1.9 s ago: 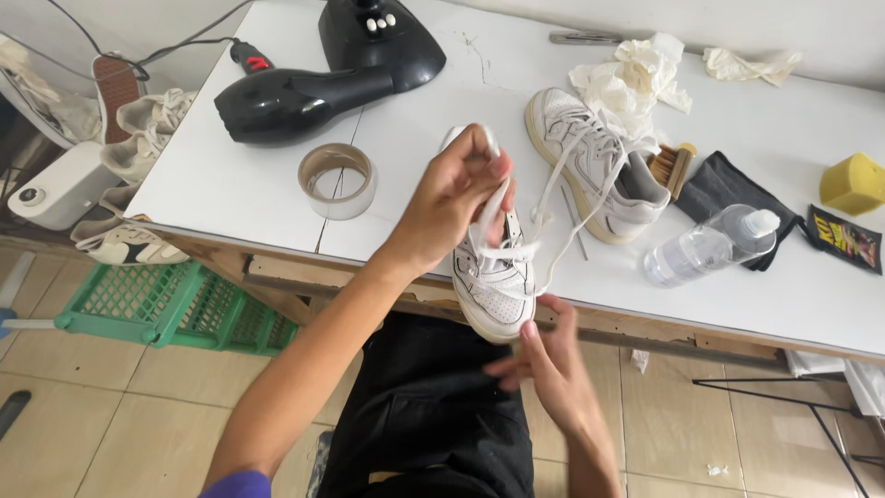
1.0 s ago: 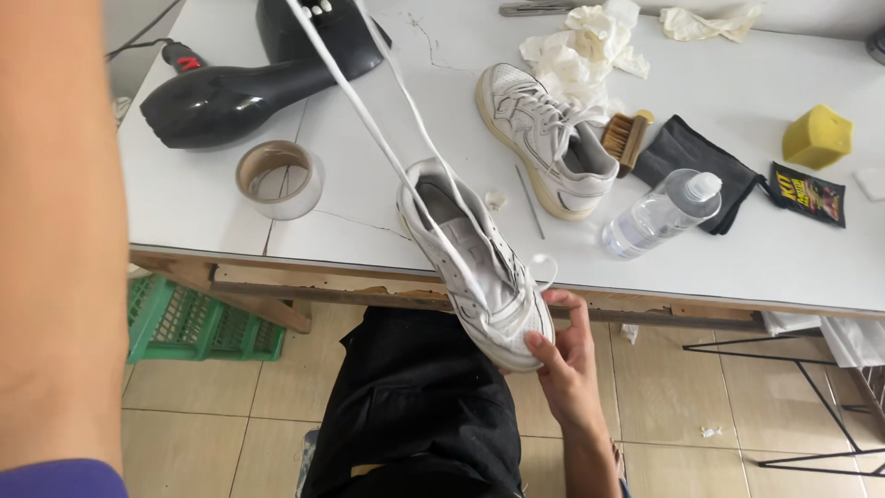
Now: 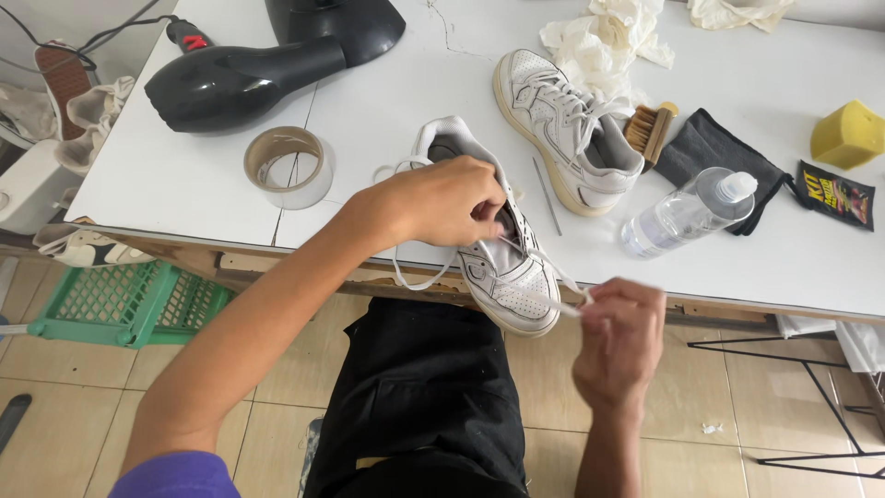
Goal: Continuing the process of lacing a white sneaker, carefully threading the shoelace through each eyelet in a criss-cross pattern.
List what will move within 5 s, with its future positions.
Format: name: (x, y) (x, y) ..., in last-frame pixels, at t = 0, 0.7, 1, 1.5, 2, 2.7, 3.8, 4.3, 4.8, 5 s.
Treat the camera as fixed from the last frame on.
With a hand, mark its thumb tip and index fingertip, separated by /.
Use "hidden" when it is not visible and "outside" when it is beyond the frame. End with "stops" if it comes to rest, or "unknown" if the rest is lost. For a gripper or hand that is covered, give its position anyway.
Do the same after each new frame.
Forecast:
white sneaker, partly laced: (491, 235) (487, 223) (488, 227) (485, 225) (489, 222) (486, 218) (481, 218) stops
white shoelace: (532, 263) (457, 242) (473, 263) (460, 201) (474, 238) (476, 234) (509, 276) (518, 274) (511, 271) (511, 270)
left hand: (495, 228)/(469, 230) (423, 115)/(455, 94) (490, 226)/(476, 237) (390, 137)/(401, 117) (494, 243)/(483, 226) (500, 242)/(474, 236) (498, 227)/(500, 228) (522, 259)/(518, 245) (497, 275)/(481, 282) (487, 271)/(491, 288)
right hand: (588, 303)/(587, 304) (503, 310)/(553, 267) (501, 309)/(544, 278) (505, 307)/(541, 276) (504, 311)/(557, 264) (521, 271)/(519, 249) (519, 254)/(539, 254) (551, 251)/(555, 263) (537, 256)/(544, 270) (530, 255)/(543, 262)

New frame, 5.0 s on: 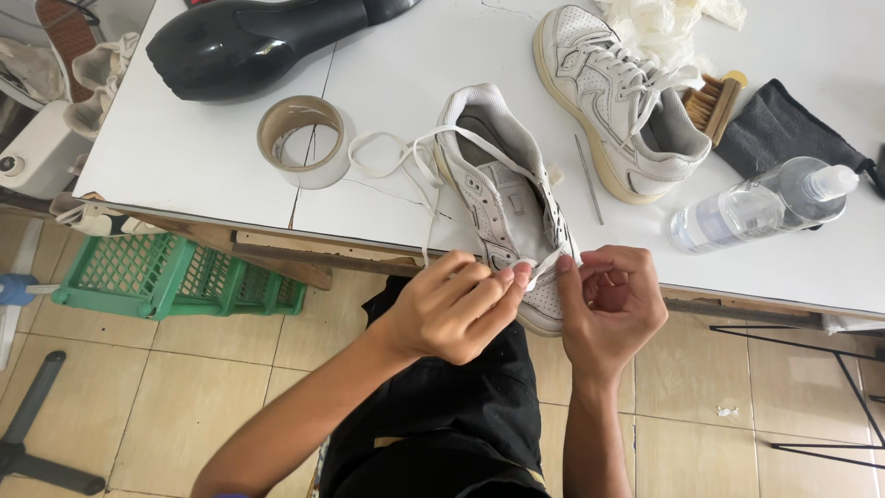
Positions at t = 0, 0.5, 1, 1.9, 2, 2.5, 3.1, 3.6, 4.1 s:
white sneaker, partly laced: (507, 208) (498, 212) (494, 208) (516, 195) (516, 194) (505, 195) (488, 196) (491, 196) (473, 198)
white shoelace: (542, 267) (496, 275) (483, 257) (530, 194) (526, 179) (492, 175) (461, 204) (465, 184) (437, 236)
left hand: (518, 268)/(521, 288) (488, 279)/(488, 281) (489, 293)/(479, 239) (461, 244)/(485, 239) (463, 233)/(483, 231) (467, 242)/(479, 241) (438, 243)/(455, 236) (442, 226)/(445, 232) (443, 263)/(429, 254)
right hand: (564, 251)/(578, 259) (534, 253)/(527, 236) (500, 237)/(502, 242) (581, 183)/(575, 178) (556, 177)/(556, 170) (500, 198)/(533, 166) (510, 216)/(524, 210) (495, 220)/(514, 205) (460, 219)/(467, 203)

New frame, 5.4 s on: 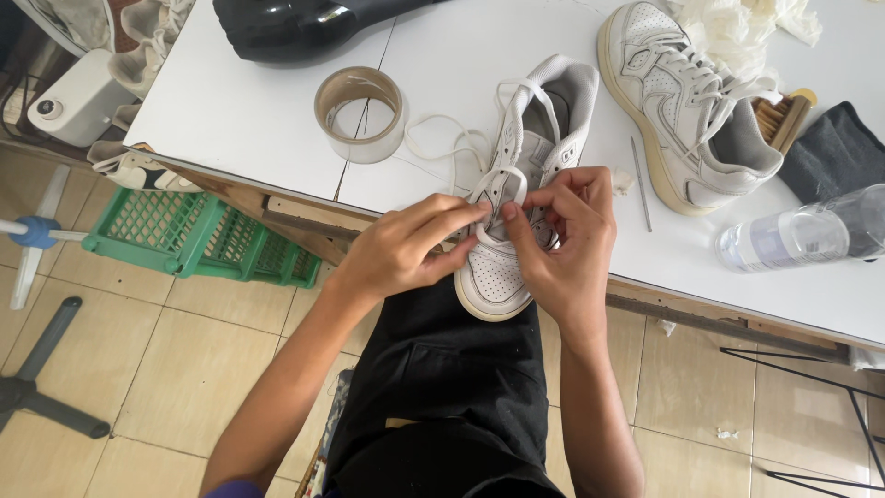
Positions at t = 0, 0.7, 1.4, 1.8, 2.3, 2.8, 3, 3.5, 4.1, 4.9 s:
white sneaker, partly laced: (526, 187) (532, 182) (529, 188) (525, 189) (525, 187) (543, 205) (542, 200) (543, 202) (542, 200) (542, 208)
white shoelace: (495, 194) (486, 216) (537, 198) (528, 224) (479, 244) (512, 265) (516, 262) (529, 261) (527, 257) (526, 272)
left hand: (477, 237)/(483, 220) (461, 229)/(461, 233) (478, 244)/(494, 218) (529, 214)/(544, 177) (542, 177)/(536, 172) (561, 226)/(563, 194) (559, 230)/(566, 201) (563, 236)/(568, 216) (560, 257)/(572, 236) (539, 262)/(551, 244)
right hand: (510, 204)/(520, 209) (505, 199)/(522, 210) (607, 171)/(584, 186) (535, 238)/(540, 232) (521, 242)/(519, 233) (572, 270)/(576, 259) (561, 263)/(572, 255) (574, 281)/(572, 276) (582, 253)/(583, 247) (575, 306)/(563, 315)

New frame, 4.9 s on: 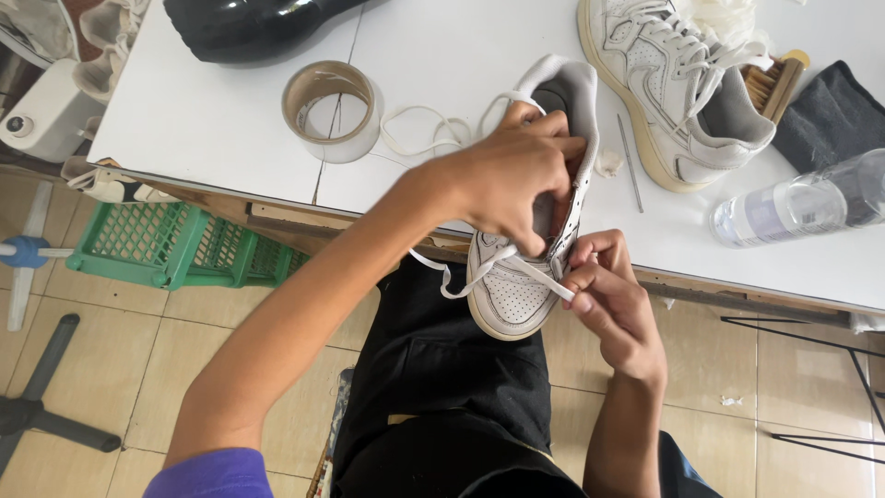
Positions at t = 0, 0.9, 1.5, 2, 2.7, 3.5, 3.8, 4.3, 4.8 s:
white sneaker, partly laced: (534, 199) (563, 207) (622, 241) (629, 272) (603, 166) hidden hidden hidden hidden
white shoelace: (523, 266) (525, 265) (515, 251) (535, 245) (543, 184) outside hidden hidden hidden
left hand: (535, 254)/(546, 234) (534, 246)/(526, 226) (589, 126)/(565, 111) (619, 194)/(584, 181) (530, 195)/(516, 197) unknown
right hand: (574, 297)/(563, 307) (561, 255)/(589, 277) (563, 261)/(589, 253) (566, 245)/(589, 230) (596, 200)/(588, 185) outside unknown

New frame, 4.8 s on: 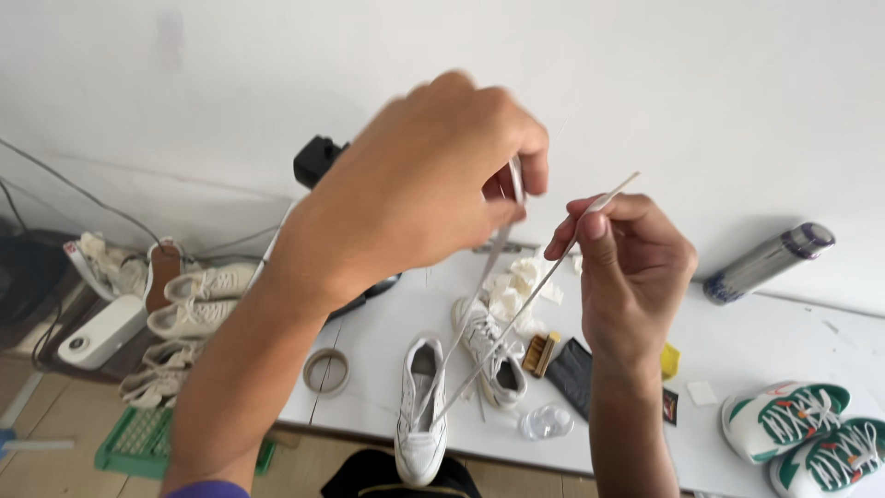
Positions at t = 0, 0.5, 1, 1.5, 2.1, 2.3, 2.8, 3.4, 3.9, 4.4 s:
white sneaker, partly laced: (420, 408) (420, 408) (420, 408) (420, 408) (420, 399) (422, 402) (423, 375) (420, 375) (420, 362) (423, 319)
white shoelace: (487, 318) (500, 273) (531, 258) (519, 286) (428, 415) (421, 430) (439, 386) (427, 405) (428, 400) (470, 368)
left hand: (507, 209)/(522, 198) (548, 212)/(541, 193) (545, 198)/(573, 194) (577, 207)/(588, 191) (414, 426)/(417, 407) (413, 450)/(415, 418) (416, 413)/(410, 410) (410, 420)/(417, 390) (417, 397)/(420, 402) (453, 337)/(453, 341)
right hand: (588, 216)/(585, 213) (619, 180)/(611, 179) (613, 184)/(608, 190) (571, 206)/(572, 220) (427, 426)/(424, 410) (422, 434)/(425, 429) (422, 393)/(430, 397) (428, 397)/(431, 406) (429, 425)/(435, 415) (486, 391)/(471, 381)

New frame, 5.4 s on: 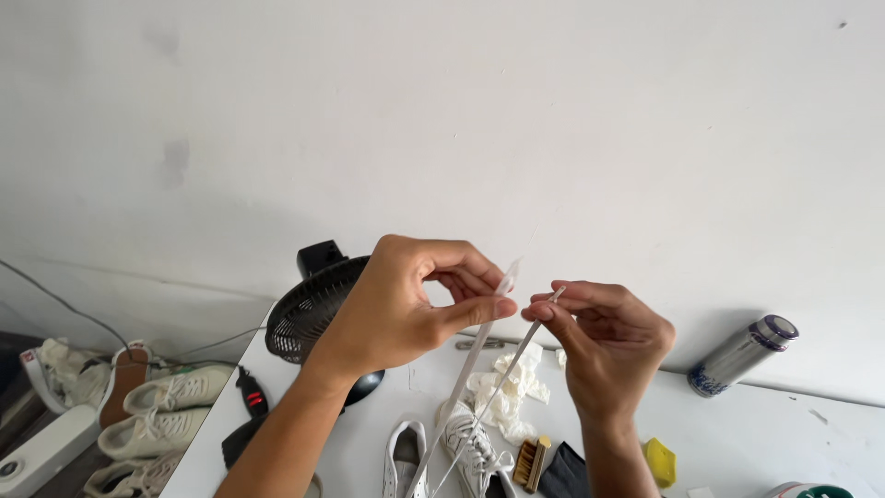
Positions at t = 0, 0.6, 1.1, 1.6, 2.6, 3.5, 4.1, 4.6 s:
white sneaker, partly laced: (405, 463) (405, 463) (405, 463) (405, 463) (405, 463) outside outside outside
white shoelace: (477, 353) (468, 360) (469, 363) (474, 362) (467, 440) outside outside outside
left hand: (518, 310)/(506, 295) (507, 323)/(495, 309) (513, 312)/(505, 299) (522, 293)/(518, 287) (444, 455)/(445, 455) outside outside outside
right hand: (532, 303)/(555, 287) (554, 299)/(555, 297) (557, 300)/(559, 313) (564, 293)/(568, 308) (507, 353)/(514, 356) outside outside outside

